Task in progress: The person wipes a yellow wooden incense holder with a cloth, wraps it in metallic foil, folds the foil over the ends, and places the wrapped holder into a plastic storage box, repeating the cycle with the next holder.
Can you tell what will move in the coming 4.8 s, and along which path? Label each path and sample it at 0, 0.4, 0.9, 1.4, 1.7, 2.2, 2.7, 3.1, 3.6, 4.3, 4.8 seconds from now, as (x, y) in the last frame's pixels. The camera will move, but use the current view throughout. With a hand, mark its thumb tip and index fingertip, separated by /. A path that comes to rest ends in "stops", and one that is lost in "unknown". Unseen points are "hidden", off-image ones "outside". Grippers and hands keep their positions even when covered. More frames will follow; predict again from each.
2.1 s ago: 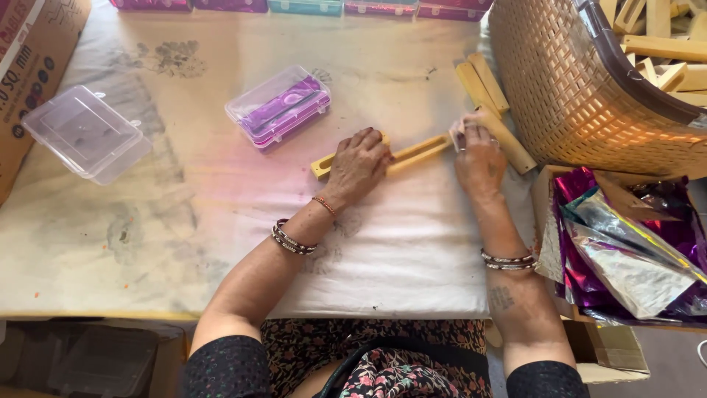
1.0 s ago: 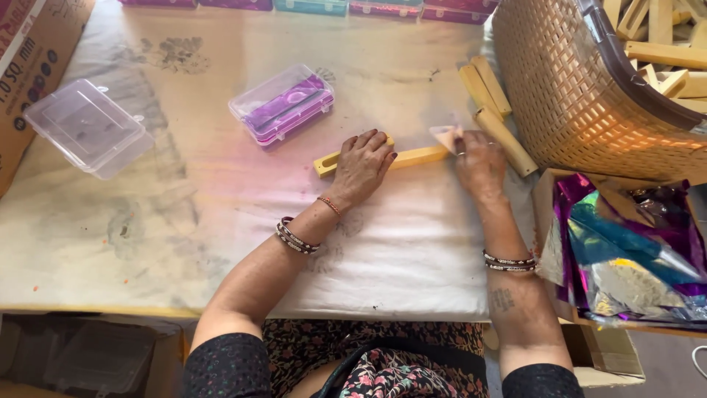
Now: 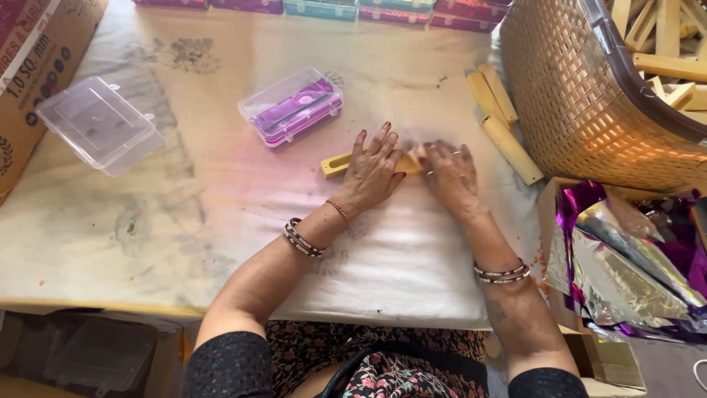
yellow wooden incense holder: (418, 164) (424, 165) (420, 134) (442, 153) (426, 145) (419, 148) (423, 156) (429, 163) (426, 157) (429, 161) (428, 163)
pale pink wiping cloth: (419, 153) (459, 127) (401, 142) (461, 119) (395, 151) (397, 137) (427, 122) (455, 117) (425, 134) (456, 120) (427, 132)
left hand: (404, 176)/(399, 150) (408, 181)/(410, 154) (404, 155)/(407, 162) (431, 183)/(430, 173) (415, 175)/(414, 177) (393, 142)/(417, 146) (393, 146)/(416, 160) (412, 161)/(423, 155) (405, 150)/(418, 167) (424, 173)/(426, 165) (409, 159)/(415, 175)
right hand: (423, 167)/(424, 146) (462, 142)/(467, 131) (416, 158)/(417, 144) (474, 133)/(478, 119) (418, 165)/(411, 150) (415, 166)/(413, 135) (431, 151)/(436, 125) (454, 141)/(461, 118) (430, 153)/(432, 128) (459, 139)/(461, 124) (441, 147)/(440, 133)

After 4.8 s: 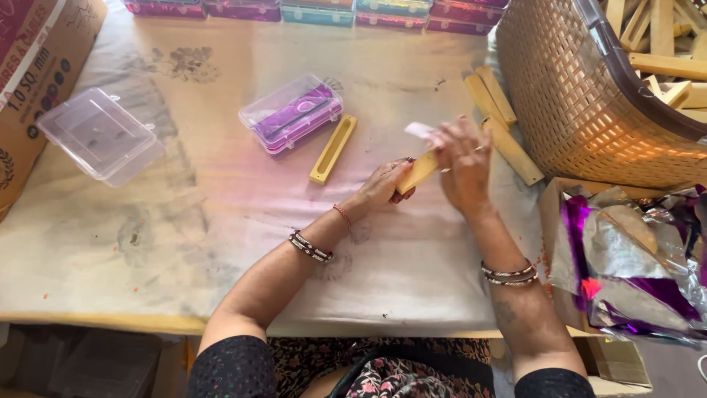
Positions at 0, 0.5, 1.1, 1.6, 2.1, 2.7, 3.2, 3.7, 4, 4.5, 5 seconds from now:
yellow wooden incense holder: (426, 164) (432, 158) (438, 167) (435, 161) (423, 150) (443, 151) (410, 152) (424, 167) (426, 171) (428, 166) (426, 161)
pale pink wiping cloth: (424, 133) (412, 142) (417, 151) (462, 120) (454, 118) (477, 131) (430, 160) (445, 148) (418, 148) (457, 130) (423, 145)
left hand: (408, 160)/(414, 176) (411, 160)/(420, 166) (416, 166)/(422, 183) (410, 159)/(420, 171) (406, 154)/(417, 167) (417, 169)/(427, 162) (406, 171)/(406, 136) (414, 179)/(412, 159) (413, 191)/(405, 170) (419, 177)/(412, 163) (410, 165)/(409, 173)
right hand: (439, 148)/(438, 133) (425, 156)/(422, 138) (429, 156)/(428, 152) (476, 139)/(457, 126) (444, 148)/(461, 124) (490, 132)/(469, 125) (433, 162)/(425, 140) (455, 151)/(453, 142) (427, 159)/(426, 143) (470, 136)/(468, 143) (433, 153)/(440, 146)

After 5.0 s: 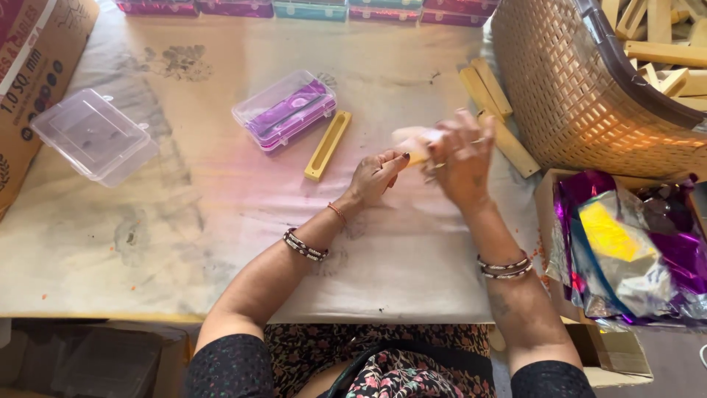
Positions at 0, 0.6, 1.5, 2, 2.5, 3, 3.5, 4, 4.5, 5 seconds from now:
yellow wooden incense holder: (421, 156) (435, 144) (417, 155) (414, 163) (426, 162) (419, 141) (450, 154) (435, 150) (438, 174) (440, 153)
pale pink wiping cloth: (416, 139) (432, 146) (458, 131) (435, 137) (386, 161) (474, 124) (446, 140) (436, 129) (458, 138) (385, 169)
left hand: (405, 160)/(404, 169) (421, 177)/(409, 158) (409, 172)/(399, 149) (413, 178)/(408, 149) (408, 176)/(402, 168) (402, 156)/(397, 151) (425, 191)/(430, 174) (418, 167)/(425, 166) (421, 174)/(432, 178) (409, 179)/(412, 181)
right hand: (427, 148)/(434, 140) (445, 135)/(419, 139) (454, 139)/(457, 126) (439, 148)/(438, 136) (396, 175)/(391, 150) (471, 130)/(473, 136) (477, 131)/(448, 127) (442, 153)/(445, 127) (465, 133)/(462, 142) (389, 182)/(384, 166)

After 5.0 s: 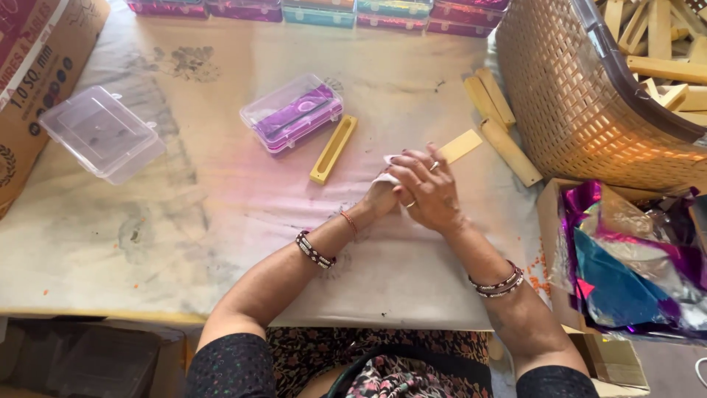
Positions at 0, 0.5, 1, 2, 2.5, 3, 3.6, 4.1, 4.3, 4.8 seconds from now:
yellow wooden incense holder: (444, 156) (434, 144) (450, 170) (422, 145) (445, 170) (433, 172) (443, 167) (446, 175) (443, 170) (430, 142)
pale pink wiping cloth: (390, 171) (456, 148) (488, 136) (441, 151) (487, 132) (451, 148) (445, 168) (421, 163) (410, 168) (441, 164)
left hand: (412, 182)/(416, 183) (418, 168)/(420, 157) (430, 194)/(430, 172) (416, 171)/(411, 148) (431, 190)/(433, 176) (413, 168)/(427, 173) (425, 195)/(427, 165) (421, 184)/(418, 182) (413, 178)/(416, 183) (413, 174)/(412, 151)
right hand: (394, 184)/(390, 168) (472, 129)/(451, 136) (500, 130)/(492, 125) (455, 139)/(440, 133) (492, 134)/(494, 127) (449, 143)/(447, 141) (458, 136)/(445, 139) (405, 184)/(413, 159) (408, 171)/(404, 159) (460, 134)/(437, 130)

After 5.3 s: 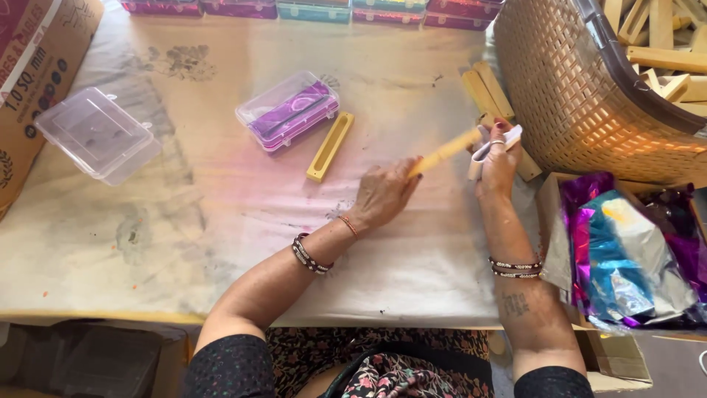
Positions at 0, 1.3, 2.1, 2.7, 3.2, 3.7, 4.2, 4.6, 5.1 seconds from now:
yellow wooden incense holder: (444, 153) (395, 133) (353, 119) stops
yellow wooden incense holder: (329, 146) (426, 184) (407, 171) (408, 164) (407, 165) (405, 164) (409, 166) (409, 164) (421, 162)
pale pink wiping cloth: (494, 147) (449, 148) (428, 143) (435, 140) (432, 138) (431, 137) (435, 138) (439, 139) (395, 156)
left hand: (420, 177)/(420, 158) (396, 163)/(388, 153) (403, 186)/(388, 167) (413, 173)/(413, 151) (498, 326)/(549, 301) (487, 300)/(527, 247) (518, 290)/(555, 213) (392, 186)/(380, 158) (402, 184)/(389, 151)
right hand: (499, 125)/(498, 120) (457, 157)/(455, 144) (431, 159)/(439, 143) (440, 152)/(439, 131) (437, 148)/(436, 129) (435, 149)/(437, 131) (437, 150)/(440, 130) (441, 151)/(441, 132) (399, 185)/(397, 154)

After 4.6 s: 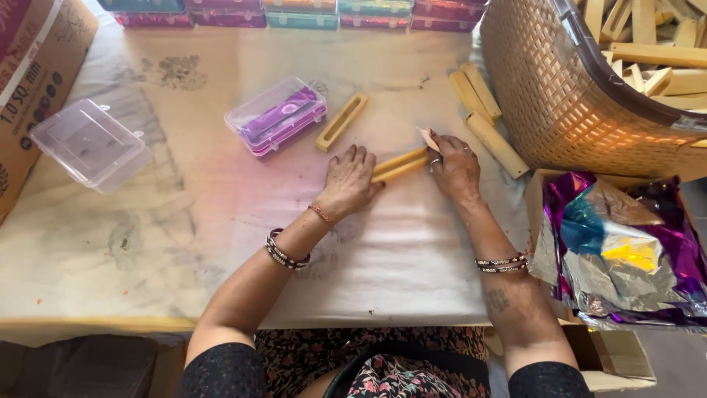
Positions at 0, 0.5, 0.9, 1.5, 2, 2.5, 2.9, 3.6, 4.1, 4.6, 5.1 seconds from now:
yellow wooden incense holder: (398, 166) (410, 164) (413, 167) (408, 167) (410, 171) (410, 169) (407, 165) (410, 168) (410, 165) (405, 163) (400, 159)
pale pink wiping cloth: (429, 139) (385, 158) (457, 127) (450, 135) (397, 153) (395, 152) (447, 131) (439, 134) (402, 151) (409, 143) (445, 129)
left hand: (383, 188)/(371, 160) (392, 186)/(379, 153) (391, 174)/(381, 171) (384, 166)/(375, 166) (392, 190)/(374, 171) (388, 168)/(382, 173) (387, 167)/(377, 171) (393, 187)/(382, 170) (385, 170)/(378, 170) (380, 166)/(379, 163) (385, 184)/(377, 165)
right hand: (431, 151)/(430, 133) (390, 186)/(387, 155) (455, 142)/(463, 124) (455, 151)/(459, 141) (406, 178)/(403, 151) (399, 176)/(399, 150) (447, 148)/(452, 135) (438, 152)/(445, 140) (406, 170)/(406, 149) (404, 162)/(411, 147) (444, 151)/(446, 138)

